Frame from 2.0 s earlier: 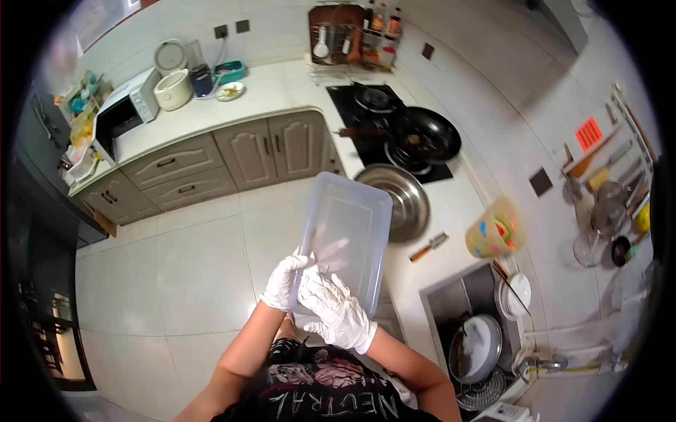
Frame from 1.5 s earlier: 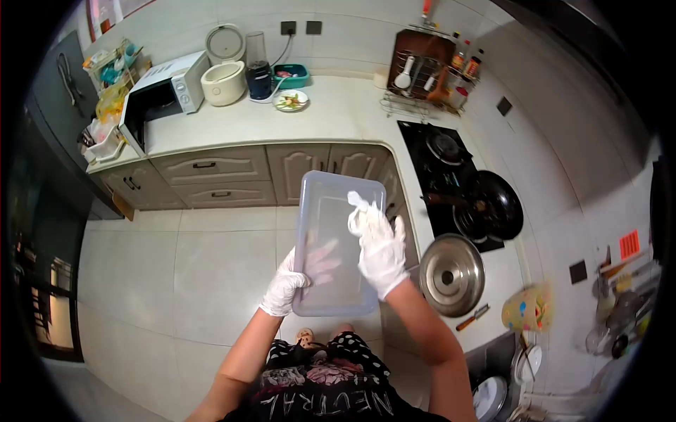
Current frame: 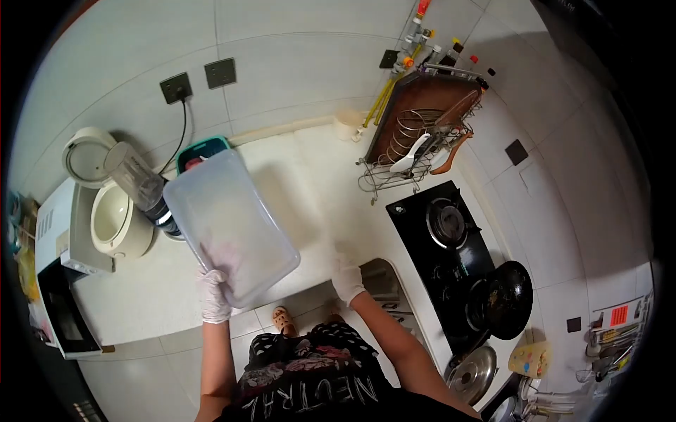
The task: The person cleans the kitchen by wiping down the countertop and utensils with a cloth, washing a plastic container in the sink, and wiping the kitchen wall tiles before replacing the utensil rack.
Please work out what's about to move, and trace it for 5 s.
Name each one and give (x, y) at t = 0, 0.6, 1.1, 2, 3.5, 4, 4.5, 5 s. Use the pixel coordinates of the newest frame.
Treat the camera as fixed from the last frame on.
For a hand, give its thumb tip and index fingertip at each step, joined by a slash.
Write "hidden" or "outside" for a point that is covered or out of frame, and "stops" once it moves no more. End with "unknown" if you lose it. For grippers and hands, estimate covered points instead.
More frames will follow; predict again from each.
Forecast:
translucent plastic tray: (230, 227) (263, 226) (262, 199) (253, 212) (239, 175) (251, 142) (249, 138) (219, 148)
white wiping cloth: (340, 260) (326, 187) (324, 133) (268, 155) (337, 109) (334, 110) (323, 102) (259, 76)
beige plastic cup: (348, 124) (348, 124) (348, 123) (383, 132) stops
left hand: (224, 278)/(206, 241) (264, 260)/(244, 232) (265, 213)/(247, 210) (252, 233)/(239, 224) (247, 203)/(226, 197) (254, 166)/(233, 158) (244, 159)/(234, 144) (219, 163)/(203, 157)
right hand: (335, 261)/(335, 255) (318, 194)/(322, 176) (316, 131)/(319, 121) (267, 156)/(262, 155) (339, 105)/(342, 110) (337, 105)/(338, 108) (317, 100)/(319, 99) (252, 78)/(254, 72)

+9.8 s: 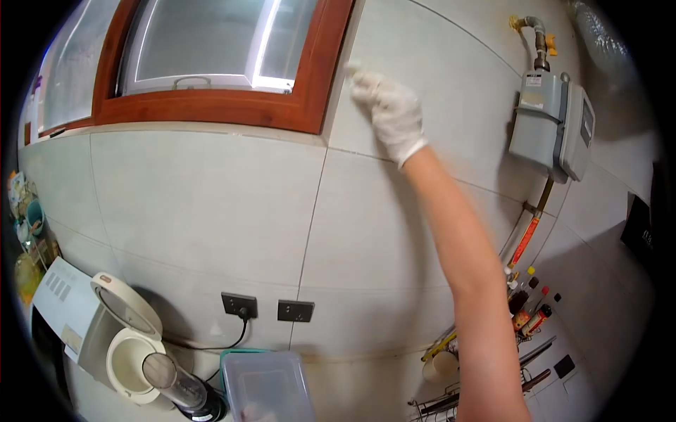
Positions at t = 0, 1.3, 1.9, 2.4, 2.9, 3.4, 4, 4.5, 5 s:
white wiping cloth: hidden outside outside outside outside outside outside (388, 402) outside

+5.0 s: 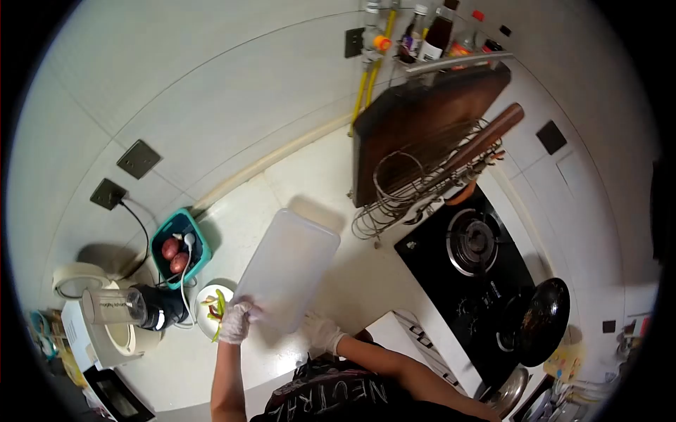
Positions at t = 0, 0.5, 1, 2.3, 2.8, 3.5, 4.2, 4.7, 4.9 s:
translucent plastic tray: (286, 271) (327, 244) (336, 244) (344, 230) (400, 221) (400, 216) (321, 204) (267, 206) (267, 206)
wire utensil rack with cutting board and utensils: (425, 158) (409, 154) (401, 143) (402, 150) (404, 148) (402, 149) (291, 144) (220, 148) (226, 147)
left hand: (249, 306)/(252, 296) (285, 257)/(287, 252) (291, 254)/(295, 251) (323, 249)/(327, 251) (360, 229)/(362, 227) (361, 224)/(359, 218) (286, 230)/(286, 224) (228, 222)/(231, 221) (231, 222)/(231, 216)
right hand: (306, 330)/(300, 316) (378, 236)/(388, 225) (375, 222)/(375, 223) (372, 227)/(372, 230) (375, 225)/(378, 225) (371, 222)/(373, 219) (284, 225)/(288, 222) (218, 224)/(228, 222) (227, 229)/(232, 224)

